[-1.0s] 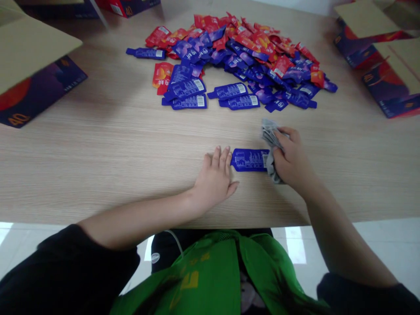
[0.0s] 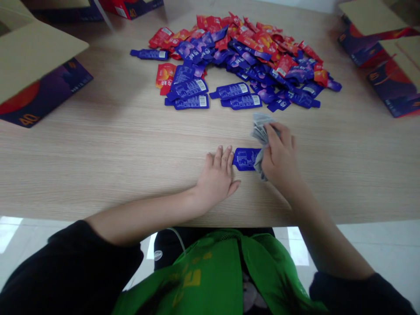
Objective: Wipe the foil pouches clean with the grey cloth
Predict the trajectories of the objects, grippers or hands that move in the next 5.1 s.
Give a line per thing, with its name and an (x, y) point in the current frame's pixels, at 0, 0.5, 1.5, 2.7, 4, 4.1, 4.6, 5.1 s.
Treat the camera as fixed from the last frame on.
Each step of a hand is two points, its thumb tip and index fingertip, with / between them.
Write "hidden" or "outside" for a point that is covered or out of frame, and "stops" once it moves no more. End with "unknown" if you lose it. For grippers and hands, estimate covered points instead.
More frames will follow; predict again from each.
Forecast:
grey cloth: (262, 140) (265, 146) (266, 148) (266, 151) (253, 111) (254, 111) (281, 138) (276, 149)
blue foil pouch: (250, 159) (251, 160) (252, 159) (251, 159) (226, 81) (220, 78) stops
blue foil pouch: (232, 90) (232, 90) (232, 90) (232, 90) (232, 90) (232, 90) (255, 150) (248, 168)
left hand: (238, 181)/(232, 154) (238, 181)/(233, 155) (238, 180)/(233, 155) (238, 166)/(235, 152) (247, 98)/(244, 94) (241, 91)/(240, 90) (239, 154)/(239, 151) (231, 193)/(224, 166)
right hand: (267, 148)/(260, 127) (267, 155)/(262, 137) (268, 157)/(265, 140) (271, 157)/(264, 142) (258, 118)/(254, 105) (259, 120)/(255, 106) (287, 142)/(279, 128) (282, 148)/(273, 130)

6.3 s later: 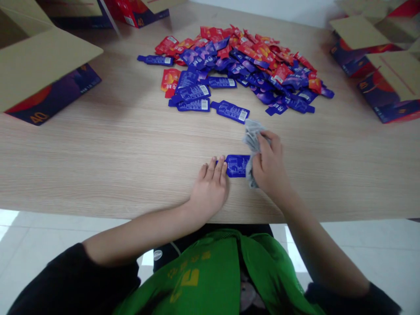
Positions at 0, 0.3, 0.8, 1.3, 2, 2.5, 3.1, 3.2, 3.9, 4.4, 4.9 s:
grey cloth: (253, 146) (226, 147) (264, 153) (222, 149) (264, 153) (235, 140) (255, 152) (261, 155) (228, 146) (269, 155) (235, 147)
left hand: (222, 182)/(225, 164) (223, 183)/(225, 166) (224, 184)/(223, 163) stops
right hand: (255, 155)/(247, 134) (228, 158)/(225, 143) (269, 164)/(264, 148) (222, 160)/(219, 145) (270, 162)/(261, 146) (246, 151)/(232, 134) (257, 167)/(252, 151) (268, 168)/(261, 152) (234, 163)/(228, 146) (275, 164)/(266, 145) (242, 162)/(235, 145)

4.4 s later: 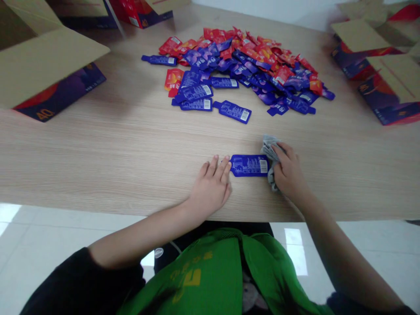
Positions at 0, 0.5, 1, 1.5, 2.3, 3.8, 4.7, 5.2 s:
grey cloth: (270, 154) (238, 146) (275, 155) (236, 146) (228, 145) (268, 154) (271, 155) (246, 149)
blue foil pouch: (249, 165) (240, 166) (250, 166) (239, 166) (249, 165) (249, 164) (249, 164) (243, 166)
right hand: (277, 164)/(268, 145) (243, 161)/(237, 145) (279, 160)/(272, 141) (243, 163)/(237, 147) (232, 159)/(224, 145) (277, 162)/(269, 145) (277, 162)/(268, 145) (252, 164)/(245, 149)

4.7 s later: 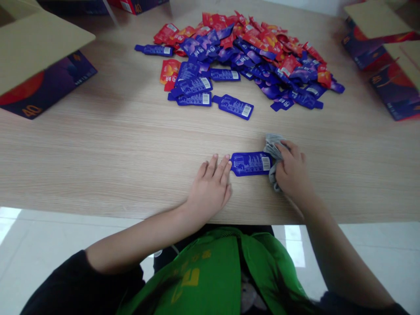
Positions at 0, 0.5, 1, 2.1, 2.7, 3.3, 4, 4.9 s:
grey cloth: (274, 154) (247, 147) (268, 157) (284, 164) (271, 155) (233, 144) (228, 138) (242, 138)
blue foil pouch: (250, 164) (244, 165) (247, 162) (250, 163) (245, 164) (235, 165) (244, 164) (238, 164)
left hand: (229, 184)/(230, 163) (229, 184)/(230, 164) (235, 174)/(227, 157) (228, 175)/(233, 168) (223, 181)/(226, 160) (223, 180)/(225, 162) (225, 182)/(226, 165) (226, 184)/(229, 165)
right hand: (280, 161)/(271, 143) (253, 163)/(246, 147) (274, 167)/(267, 149) (288, 165)/(282, 148) (274, 154)/(265, 140) (238, 160)/(231, 144) (238, 151)/(227, 135) (249, 152)/(237, 132)

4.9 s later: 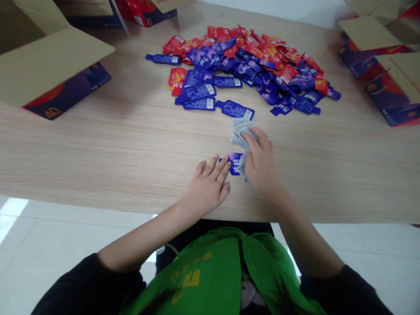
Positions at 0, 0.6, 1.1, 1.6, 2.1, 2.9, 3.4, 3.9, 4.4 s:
grey cloth: (242, 140) (260, 153) (228, 143) (268, 153) (237, 146) (228, 148) (262, 154) (231, 146) (271, 156)
blue foil pouch: (239, 164) (246, 165) (248, 166) (249, 166) (236, 167) (250, 169) stops
right hand: (249, 153)/(237, 134) (268, 165)/(259, 148) (229, 159)/(226, 143) (276, 161)/(275, 136) (237, 161)/(237, 146) (235, 159)/(230, 142) (265, 169)/(262, 153) (239, 160)/(233, 144) (278, 168)/(269, 152)

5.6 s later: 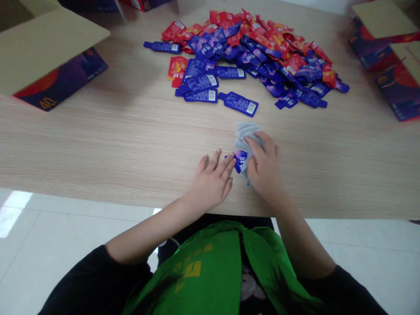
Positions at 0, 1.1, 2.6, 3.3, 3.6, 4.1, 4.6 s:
grey cloth: (246, 142) (237, 143) (249, 141) (275, 156) (241, 142) (271, 152) (234, 142)
blue foil pouch: (243, 162) (240, 162) (244, 162) (252, 162) (241, 163) (254, 163) (255, 163)
right hand: (254, 158)/(244, 140) (244, 158)/(235, 146) (257, 157)/(249, 140) (281, 163)/(274, 144) (249, 156)/(240, 141) (275, 165)/(269, 147) (239, 157)/(231, 143)

